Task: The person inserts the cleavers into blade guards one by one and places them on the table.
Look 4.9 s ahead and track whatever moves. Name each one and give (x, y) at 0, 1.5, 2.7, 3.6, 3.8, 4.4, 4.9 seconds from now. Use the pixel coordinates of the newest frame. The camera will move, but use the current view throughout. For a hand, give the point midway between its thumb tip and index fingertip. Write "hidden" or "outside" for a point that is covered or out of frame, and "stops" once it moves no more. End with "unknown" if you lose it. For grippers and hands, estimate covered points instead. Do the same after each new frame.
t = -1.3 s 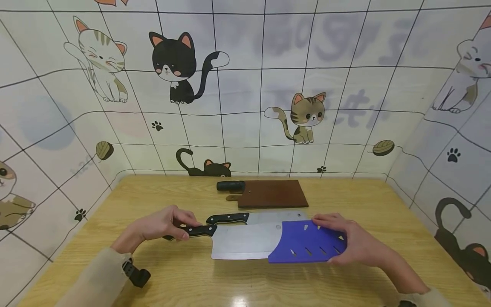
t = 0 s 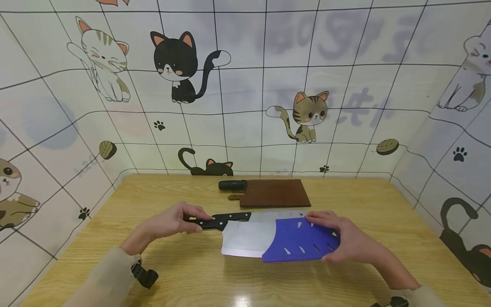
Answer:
steel cleaver with black riveted handle: (234, 232) (240, 237) (260, 230) (259, 252) stops
blue plastic blade guard: (302, 240) (301, 242) (294, 236) (292, 261) stops
left hand: (210, 226) (217, 233) (240, 227) (231, 251) (228, 252) (223, 254) (221, 252)
right hand: (315, 239) (312, 244) (305, 236) (304, 262) stops

